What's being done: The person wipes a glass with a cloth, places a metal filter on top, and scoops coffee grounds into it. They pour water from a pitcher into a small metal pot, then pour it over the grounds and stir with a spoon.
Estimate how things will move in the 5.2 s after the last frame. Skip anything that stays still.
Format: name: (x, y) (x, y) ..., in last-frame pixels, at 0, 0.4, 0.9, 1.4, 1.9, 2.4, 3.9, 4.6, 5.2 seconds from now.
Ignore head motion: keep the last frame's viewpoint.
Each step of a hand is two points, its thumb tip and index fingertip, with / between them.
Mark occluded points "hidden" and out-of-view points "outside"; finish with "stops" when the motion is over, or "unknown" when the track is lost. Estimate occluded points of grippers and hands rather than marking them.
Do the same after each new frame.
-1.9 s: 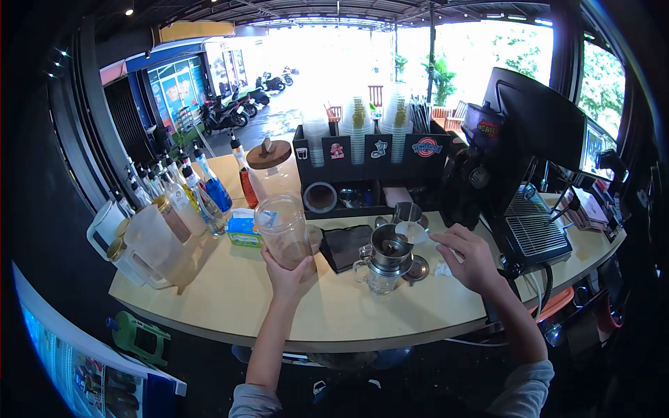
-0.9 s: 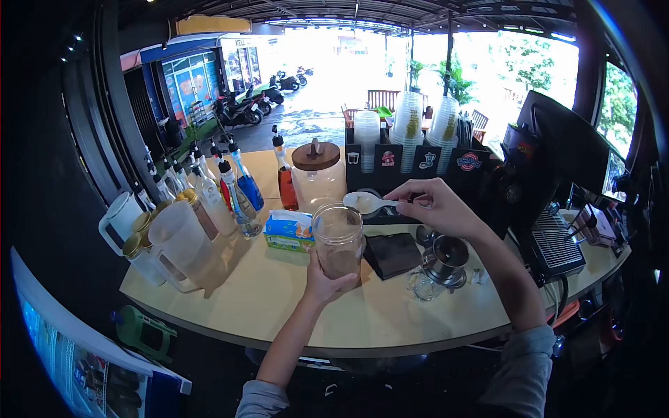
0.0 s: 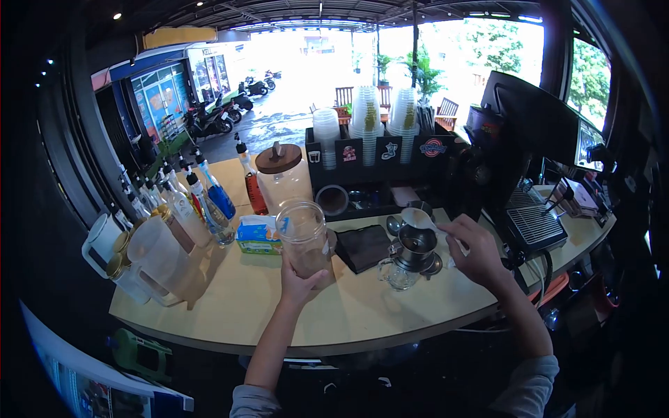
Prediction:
white plastic scoop: (425, 223) (303, 215) hidden hidden hidden hidden hidden hidden hidden
small steel pitcher: (420, 210) (420, 210) (420, 210) (420, 210) (421, 219) (441, 225) (440, 211) (440, 212) (443, 206)
left hand: (327, 271)/(298, 241) (323, 270)/(287, 244) (319, 268)/(277, 239) (397, 268)/(384, 243) (415, 266)/(399, 233) stops
right hand: (450, 237)/(442, 224) (331, 220)/(322, 218) (375, 213)/(363, 200) (444, 223)/(447, 209) (431, 221)/(430, 228) (456, 214)/(460, 218) (444, 193)/(456, 191) (443, 194)/(456, 193) (447, 190)/(460, 188)

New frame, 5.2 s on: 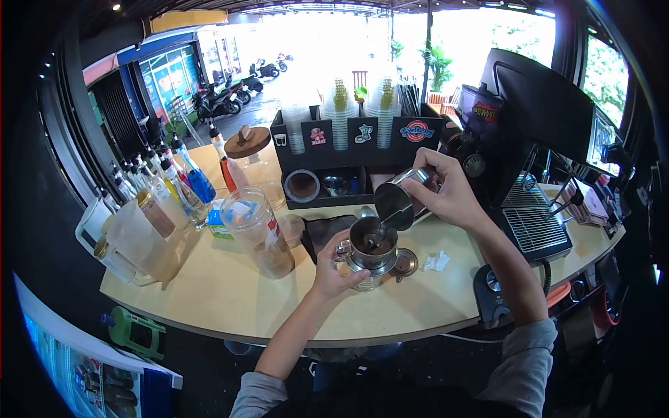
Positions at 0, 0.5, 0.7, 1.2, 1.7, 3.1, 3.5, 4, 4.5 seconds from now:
small steel pitcher: (401, 201) (395, 194) (393, 191) (395, 194) (402, 198) (418, 218) (419, 211) stops
metal spoon: (368, 213) (368, 213) (368, 213) (368, 213) (368, 213) (368, 213) (368, 213) (391, 217) (389, 222)
right hand: (404, 181)/(423, 179) (398, 174)/(415, 173) (395, 171)/(412, 171) (394, 172)/(413, 171) (399, 177)/(418, 177) (436, 200)/(439, 204) (387, 253)/(381, 246) (376, 243)/(362, 241) (394, 215)/(386, 208)

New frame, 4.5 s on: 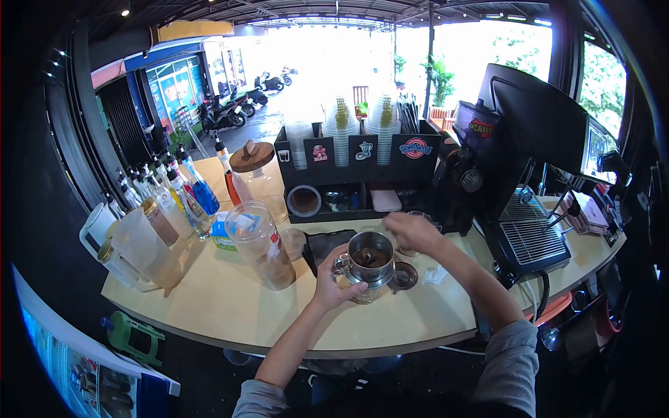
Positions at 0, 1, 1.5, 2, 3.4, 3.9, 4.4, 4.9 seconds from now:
metal spoon: (387, 236) (376, 255) (377, 257) (374, 260) (370, 248) (372, 254) (393, 264) (405, 252)
left hand: (367, 283)/(354, 243) (367, 282)/(355, 243) (367, 282)/(355, 243) (367, 282)/(354, 242) (361, 276)/(350, 244) (351, 275)/(325, 244) (392, 276)/(347, 252) (378, 276)/(338, 238)
right hand: (392, 230)/(385, 223) (390, 261)/(390, 254) (389, 262)/(392, 255) (385, 269)/(386, 262) (381, 258)/(383, 252) (388, 258)/(386, 250) (391, 264)/(389, 255) (398, 254)/(395, 249)

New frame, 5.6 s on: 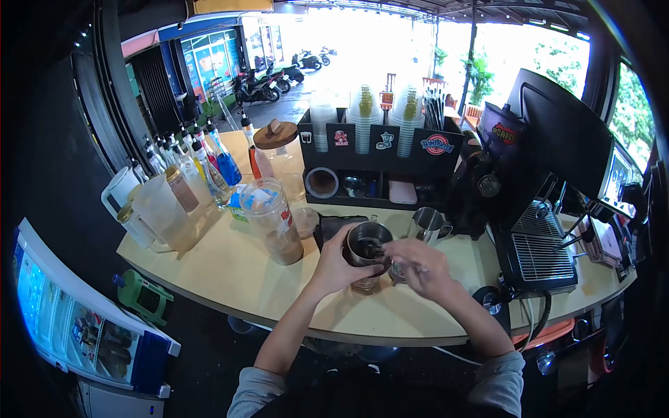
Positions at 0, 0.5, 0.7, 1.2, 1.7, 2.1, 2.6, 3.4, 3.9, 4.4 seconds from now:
metal spoon: (387, 251) (385, 253) (386, 253) (403, 238) (403, 234) (405, 227) (405, 237) (406, 244) (405, 229) (402, 219)
left hand: (381, 267)/(367, 224) (371, 266)/(367, 215) (369, 265)/(367, 211) (369, 264)/(375, 210) (367, 264)/(372, 210) (370, 260)/(371, 206) (372, 258)/(373, 206) (371, 259)/(372, 206) (370, 262)/(373, 210) (374, 265)/(377, 212)
right hand: (390, 261)/(386, 254) (393, 263)/(388, 254) (394, 259)/(390, 250) (408, 234)/(398, 236) (415, 220)/(405, 226) (412, 226)/(404, 224) (403, 244)/(398, 240) (407, 245)/(400, 238) (411, 217)/(410, 211) (402, 212)/(406, 197)

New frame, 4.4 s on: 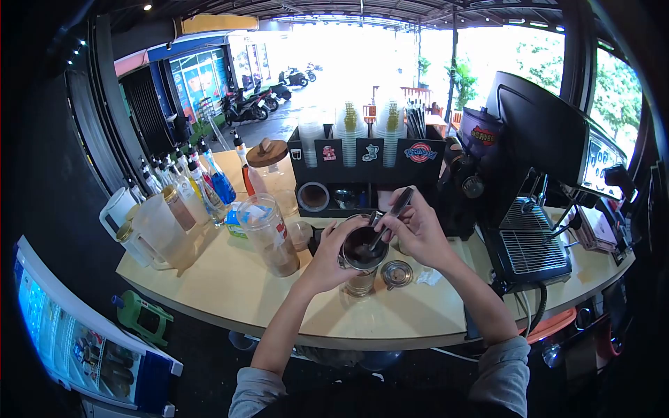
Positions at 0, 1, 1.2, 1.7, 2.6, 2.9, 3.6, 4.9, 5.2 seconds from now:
metal spoon: (388, 222) (381, 223) (385, 223) (371, 222) (377, 208) (376, 222) (373, 218) (375, 213) (380, 208)
left hand: (366, 268)/(365, 218) (364, 267)/(361, 217) (363, 266)/(359, 216) (364, 270)/(362, 217) (362, 265)/(356, 215) (363, 264)/(357, 214) (359, 271)/(361, 220) (365, 263)/(357, 214) (372, 258)/(352, 214)
right hand: (387, 216)/(390, 202) (380, 215)/(382, 206) (384, 214)/(387, 205) (371, 218)/(372, 212) (374, 206)/(369, 192) (372, 217)/(371, 211) (374, 213)/(372, 214) (372, 209)/(369, 209) (377, 202)/(375, 200)

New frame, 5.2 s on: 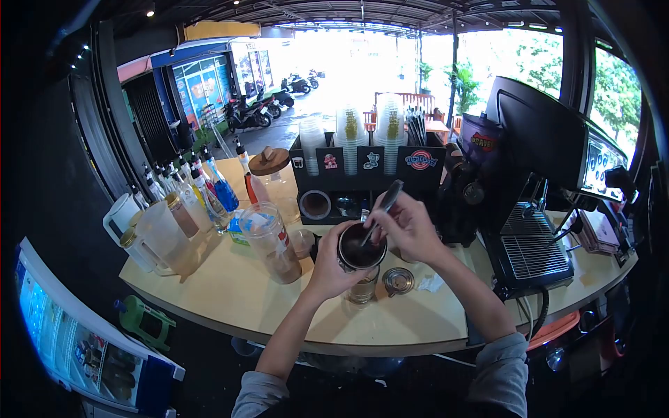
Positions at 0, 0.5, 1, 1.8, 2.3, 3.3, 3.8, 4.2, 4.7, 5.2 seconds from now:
metal drip coffee filter: (361, 247) (358, 243) (359, 243) (359, 247) (362, 250) (359, 252) (361, 263) stops
small steel pitcher: (408, 255) (408, 255) (408, 255) (408, 255) (408, 255) (408, 255) (408, 255) (408, 255) (408, 255) (416, 241)
metal spoon: (379, 216) (381, 224) (383, 223) (381, 224) (373, 216) (382, 222) (382, 227) (370, 247) (360, 245) (355, 242)
left hand: (372, 266)/(353, 222) (374, 260)/(347, 222) (374, 258)/(346, 221) (367, 266)/(352, 220) (366, 268)/(360, 221) (371, 272)/(355, 224) (369, 279)/(357, 237) (366, 269)/(351, 228) (361, 248)/(357, 241) (357, 242)/(351, 236)
right hand: (377, 210)/(374, 208) (377, 222)/(375, 220) (380, 221)/(378, 216) (380, 219)/(380, 213) (374, 213)/(370, 210) (385, 206)/(383, 203) (382, 220)/(383, 217) (366, 244)/(367, 241) (418, 226)/(421, 208) (438, 232)/(438, 231)

